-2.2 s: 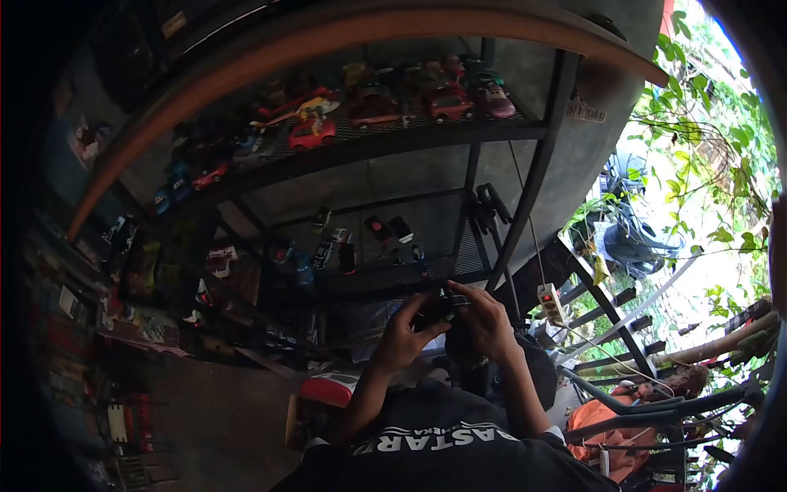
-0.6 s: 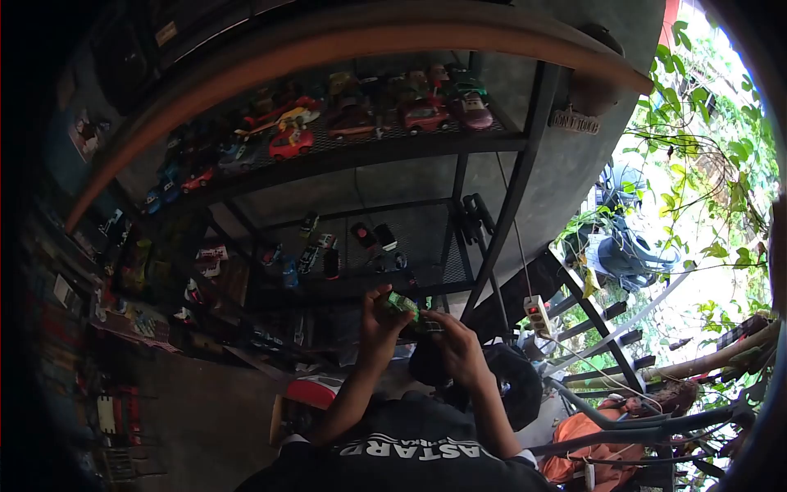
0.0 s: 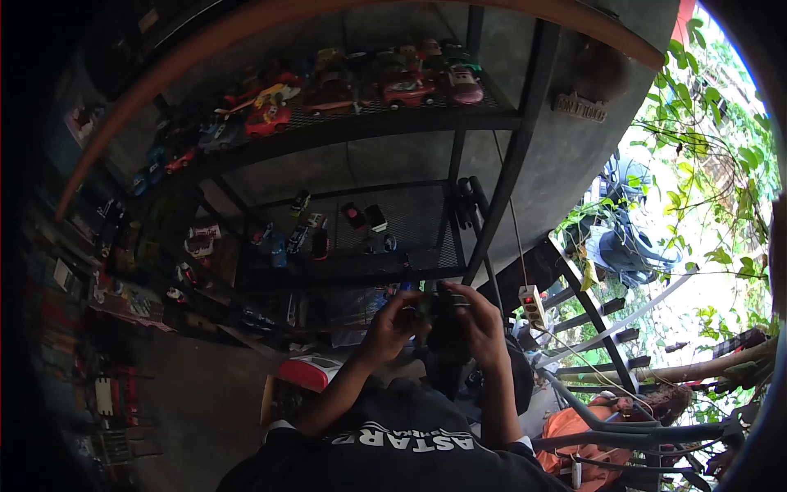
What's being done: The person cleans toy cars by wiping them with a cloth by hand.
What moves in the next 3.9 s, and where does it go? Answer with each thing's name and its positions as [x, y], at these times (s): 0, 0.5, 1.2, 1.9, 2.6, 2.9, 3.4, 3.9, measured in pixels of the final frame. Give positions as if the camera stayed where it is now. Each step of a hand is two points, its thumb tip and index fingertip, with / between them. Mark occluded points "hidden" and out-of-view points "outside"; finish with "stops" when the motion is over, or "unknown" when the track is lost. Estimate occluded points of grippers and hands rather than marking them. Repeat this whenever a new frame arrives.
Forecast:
green toy car: [421, 315] [344, 318] [311, 329] [363, 322] [381, 323] [381, 330] [376, 332] [358, 340]
dark striped cloth: [448, 330] [369, 343] [334, 361] [391, 356] [402, 366] [405, 369] [401, 367] [393, 360]
left hand: [428, 326]/[420, 295] [343, 312]/[343, 298] [312, 334]/[315, 312] [354, 327]/[359, 310] [381, 348]/[381, 324] [377, 349]/[376, 326] [371, 347]/[369, 322] [373, 351]/[365, 326]
right hand: [454, 310]/[448, 284] [365, 327]/[355, 308] [334, 344]/[330, 325] [392, 335]/[387, 306] [403, 343]/[398, 317] [397, 355]/[392, 337] [393, 354]/[385, 334] [382, 347]/[369, 329]

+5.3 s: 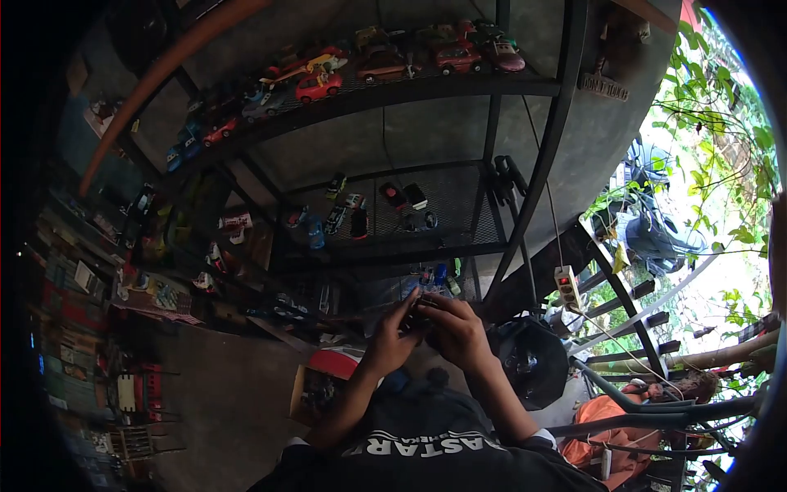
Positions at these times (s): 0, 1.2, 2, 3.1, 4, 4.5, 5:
green toy car: [414, 315] [377, 285] [353, 276] [328, 310] [316, 286] [325, 282] [335, 277]
dark striped cloth: [435, 327] [395, 325] [374, 313] [343, 331] [341, 330] [337, 318] [344, 305]
left hand: [426, 330]/[417, 290] [379, 294]/[379, 260] [351, 288]/[350, 261] [334, 323]/[337, 294] [316, 298]/[317, 273] [334, 293]/[331, 275] [343, 290]/[344, 272]
right hand: [435, 329]/[422, 306] [398, 298]/[386, 272] [385, 292]/[370, 267] [353, 307]/[339, 286] [344, 312]/[331, 288] [343, 308]/[330, 277] [356, 288]/[341, 258]

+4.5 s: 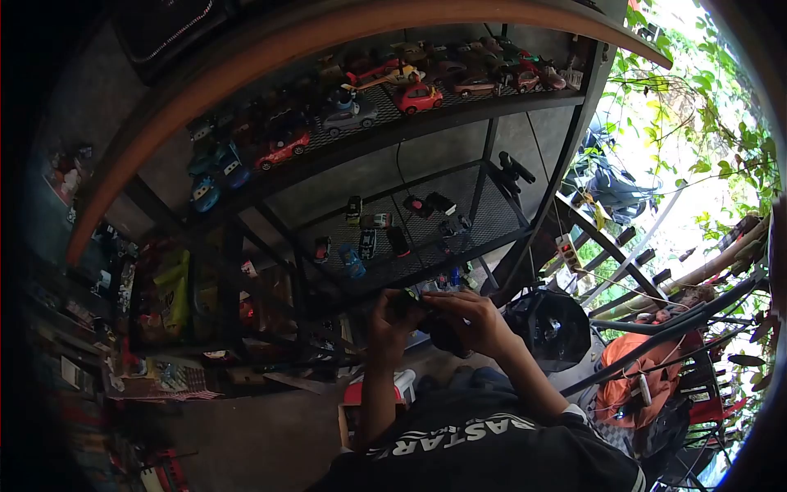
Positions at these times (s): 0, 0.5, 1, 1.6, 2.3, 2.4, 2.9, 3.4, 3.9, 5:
green toy car: [407, 303] [423, 294] [413, 287] [414, 300] [415, 284] [416, 283] [424, 280] [438, 289] [449, 309] [466, 319]
dark striped cloth: [446, 330] [454, 314] [452, 320] [453, 311] [461, 304] [460, 312] [452, 307] [467, 301] [487, 307] [489, 310]
left hand: [422, 310]/[409, 295] [439, 302]/[428, 286] [425, 297]/[408, 276] [434, 309]/[424, 285] [433, 294]/[413, 271] [433, 293]/[414, 270] [433, 294]/[422, 265] [451, 300]/[441, 278] [471, 317]/[451, 287] [478, 325]/[466, 305]
right hand: [445, 319]/[429, 293] [456, 295]/[440, 270] [449, 298]/[431, 277] [448, 297]/[431, 279] [455, 291]/[438, 275] [458, 289]/[441, 273] [462, 285]/[442, 270] [471, 280]/[452, 263] [485, 292]/[468, 278] [494, 287]/[478, 270]

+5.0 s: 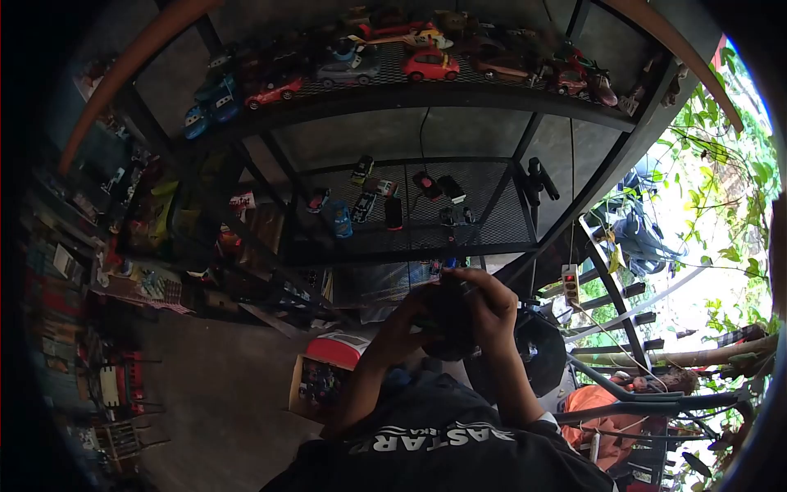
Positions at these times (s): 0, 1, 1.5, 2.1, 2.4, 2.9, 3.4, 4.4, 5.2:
green toy car: [430, 317] [410, 290] [462, 264] [390, 273] [369, 270] [380, 265] [391, 256] [377, 247] [452, 257]
dark striped cloth: [453, 317] [432, 305] [461, 276] [445, 246] [422, 201] [400, 226] [398, 229] [390, 228] [390, 228]
left hand: [441, 328]/[435, 303] [423, 303]/[413, 283] [466, 272]/[455, 255] [392, 276]/[380, 265] [370, 269]/[357, 257] [376, 264]/[364, 254] [391, 257]/[380, 250] [376, 245]/[367, 235] [454, 254]/[445, 245]
right hand: [468, 295]/[455, 272] [437, 309]/[435, 253] [479, 280]/[475, 234] [470, 251]/[470, 217] [445, 209]/[448, 173] [418, 257]/[415, 200] [419, 266]/[411, 230] [423, 267]/[417, 213] [469, 278]/[469, 228]

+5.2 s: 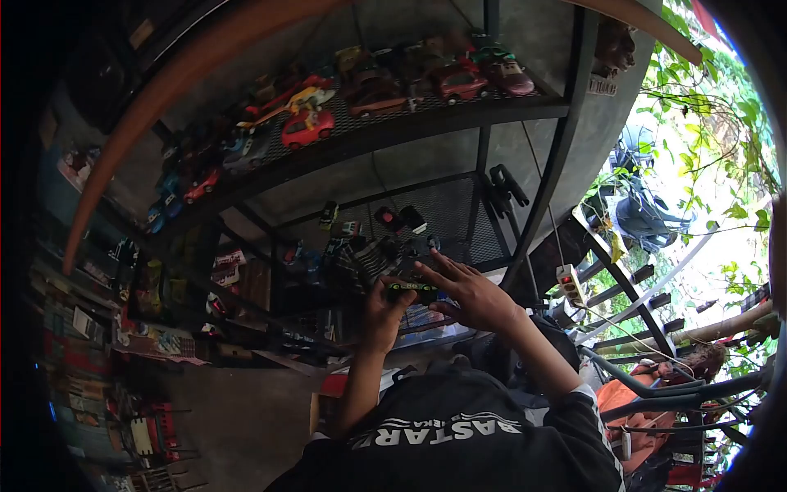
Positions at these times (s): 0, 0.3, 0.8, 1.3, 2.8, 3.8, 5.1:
green toy car: [411, 292] [440, 272] [446, 239] [455, 250] [461, 252] [458, 241] [455, 232]
left hand: [411, 289]/[403, 281] [444, 280]/[437, 267] [453, 257]/[446, 224] [455, 260]/[456, 243] [447, 275]/[445, 254] [390, 273]/[394, 263] [423, 251]/[425, 237]
right hand: [431, 310]/[419, 262] [467, 287]/[452, 259] [473, 256]/[461, 230] [477, 252]/[467, 225] [478, 268]/[465, 226] [458, 261]/[456, 231] [463, 256]/[462, 216]

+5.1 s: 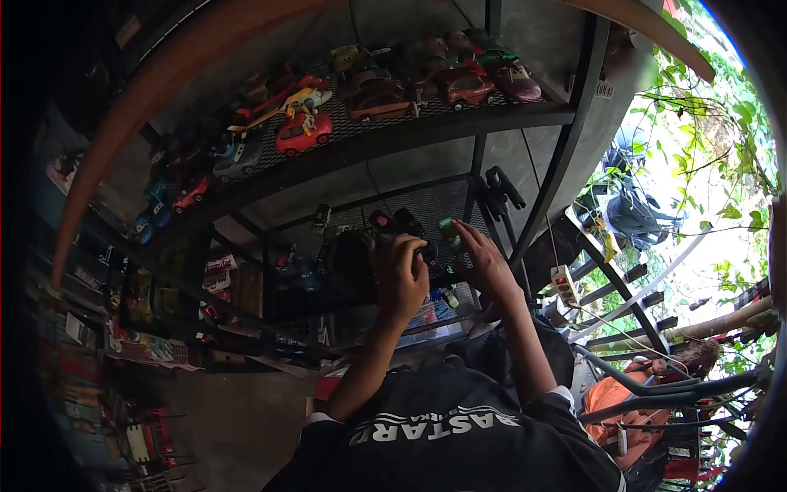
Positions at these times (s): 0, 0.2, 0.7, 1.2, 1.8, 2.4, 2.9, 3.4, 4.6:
green toy car: [451, 236] [441, 235] [449, 229] [458, 227] [468, 217] [471, 209] [471, 209] [471, 209] [468, 202]
left hand: [420, 256]/[422, 243] [441, 259]/[444, 245] [451, 256]/[446, 227] [454, 247]/[455, 223] [466, 237]/[467, 214] [470, 228]/[469, 208] [434, 243]/[429, 221] [438, 247]/[431, 225] [436, 247]/[431, 228]
right hand: [460, 260]/[460, 220] [462, 258]/[449, 235] [466, 264]/[463, 219] [471, 263]/[471, 216] [484, 266]/[479, 224] [485, 275]/[478, 231] [471, 260]/[461, 214] [461, 267]/[453, 217] [477, 247]/[459, 209]

